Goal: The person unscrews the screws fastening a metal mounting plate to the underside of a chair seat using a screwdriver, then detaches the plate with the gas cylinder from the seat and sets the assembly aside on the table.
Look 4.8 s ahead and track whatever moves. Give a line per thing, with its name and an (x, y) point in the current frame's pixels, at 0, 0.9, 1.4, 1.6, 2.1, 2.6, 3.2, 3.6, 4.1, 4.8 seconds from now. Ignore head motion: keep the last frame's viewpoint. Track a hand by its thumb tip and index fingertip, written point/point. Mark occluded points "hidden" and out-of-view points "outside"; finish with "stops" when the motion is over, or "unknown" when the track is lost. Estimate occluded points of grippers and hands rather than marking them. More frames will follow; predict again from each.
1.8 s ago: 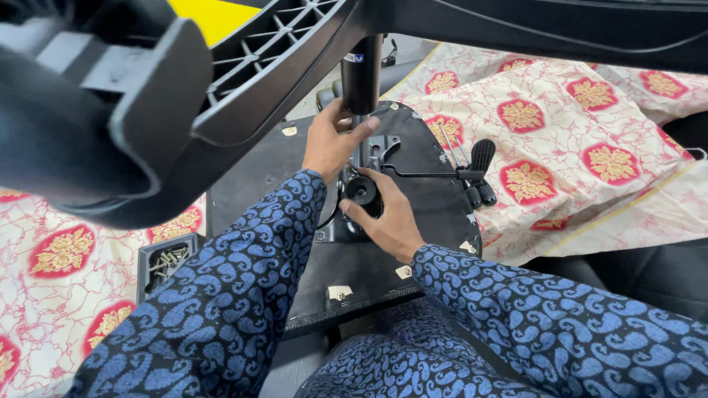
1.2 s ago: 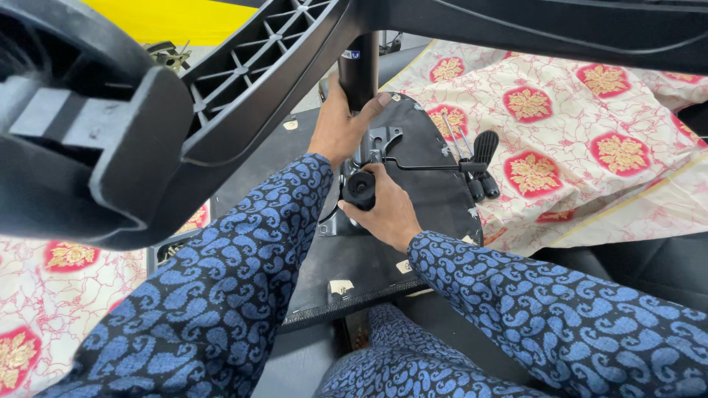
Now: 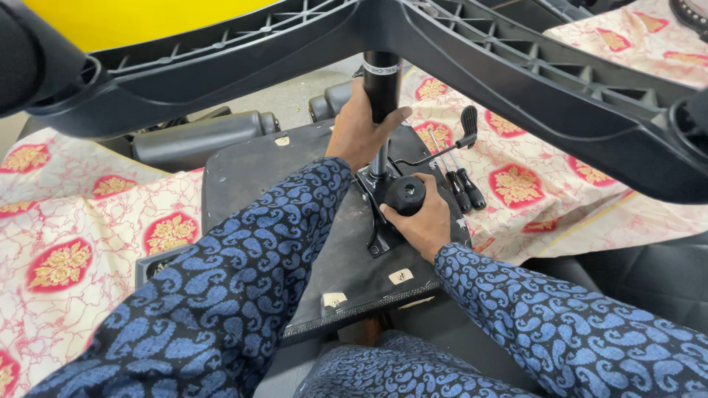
metal mounting plate with gas cylinder and wheeled base: (378, 168) (398, 160) (459, 131) (491, 117) (524, 102) (528, 103) (529, 109) (524, 114) (512, 123) (512, 123)
black-handled screwdriver: (466, 181) (466, 181) (466, 181) (466, 181) (466, 181) (466, 181) (466, 181) (466, 181) (466, 181) (441, 179)
left hand: (408, 112)/(374, 89) (434, 107)/(406, 79) (526, 65)/(495, 31) (562, 52)/(537, 19) (595, 43)/(581, 6) (587, 47)/(577, 10) (590, 53)/(583, 16) (581, 58)/(572, 25) (491, 80)/(489, 44) (294, 182)/(286, 161)
right hand: (382, 205)/(412, 177) (410, 190)/(436, 170) (477, 157)/(505, 144) (507, 142)/(535, 131) (535, 127)/(567, 115) (540, 128)/(571, 114) (546, 133)/(575, 118) (539, 135)/(567, 124) (538, 147)/(578, 151) (446, 194)/(459, 194)

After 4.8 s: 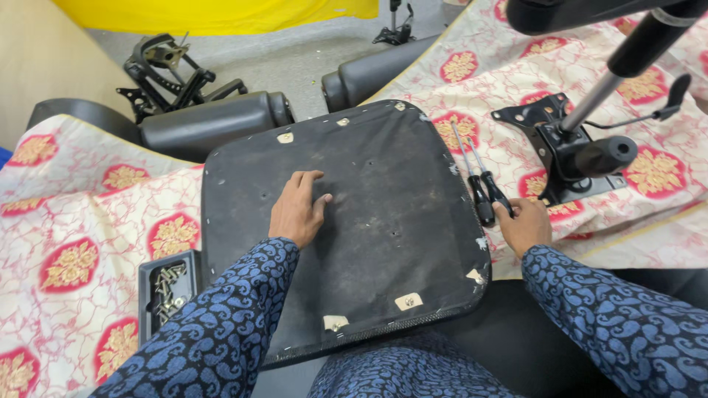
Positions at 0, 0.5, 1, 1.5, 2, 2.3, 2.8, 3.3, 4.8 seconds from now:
black-handled screwdriver: (491, 186) (516, 178) (426, 206) (416, 192) (483, 197) (495, 221) (474, 221) (465, 223) (526, 204)
left hand: (327, 197)/(318, 174) (300, 240)/(273, 206) (302, 243)/(274, 199) (303, 245)/(274, 201) (301, 244)/(274, 202) (299, 241)/(273, 200) (300, 240)/(276, 199) (304, 239)/(286, 202) (425, 298)/(441, 252)
right hand: (497, 204)/(511, 204) (557, 169)/(557, 182) (446, 169)/(458, 166) (412, 180)/(436, 146) (476, 179)/(507, 156) (485, 207)/(518, 182) (464, 204)/(492, 174) (455, 200)/(483, 180) (518, 175)/(552, 151)

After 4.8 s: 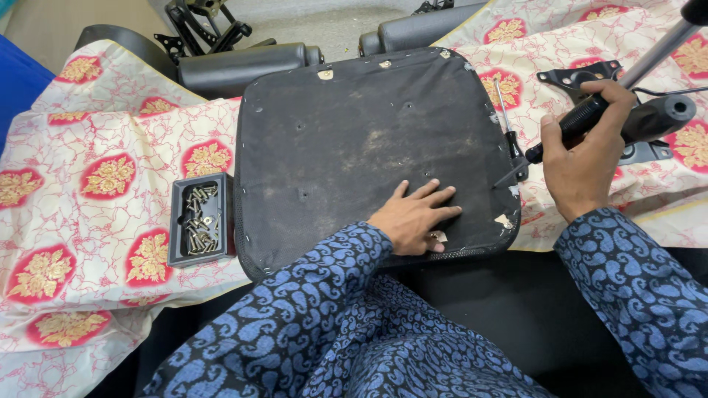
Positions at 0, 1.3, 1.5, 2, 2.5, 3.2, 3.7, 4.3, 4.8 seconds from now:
black-handled screwdriver: (556, 139) (586, 193) (587, 195) (583, 198) (580, 194) (584, 188) (561, 189) stops
left hand: (436, 251)/(457, 208) (471, 270)/(499, 216) (471, 269)/(499, 216) (471, 271)/(499, 217) (463, 260)/(482, 202) (391, 216)/(373, 170) (391, 220)/(374, 172) stops
right hand: (547, 125)/(587, 96) (584, 178)/(625, 163) (585, 181)/(627, 167) (583, 184)/(626, 171) (585, 171)/(619, 154) (607, 153)/(632, 144) (566, 161)/(591, 141) (591, 150)/(603, 130) (603, 149)/(619, 131)

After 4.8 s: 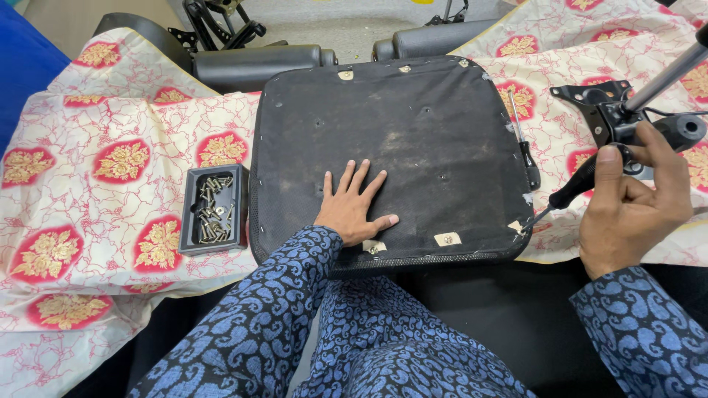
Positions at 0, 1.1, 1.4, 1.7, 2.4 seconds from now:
right hand: (609, 152)/(624, 136) (614, 154)/(633, 138) (618, 154)/(627, 144) (629, 151)/(633, 135) (619, 154)/(627, 149)

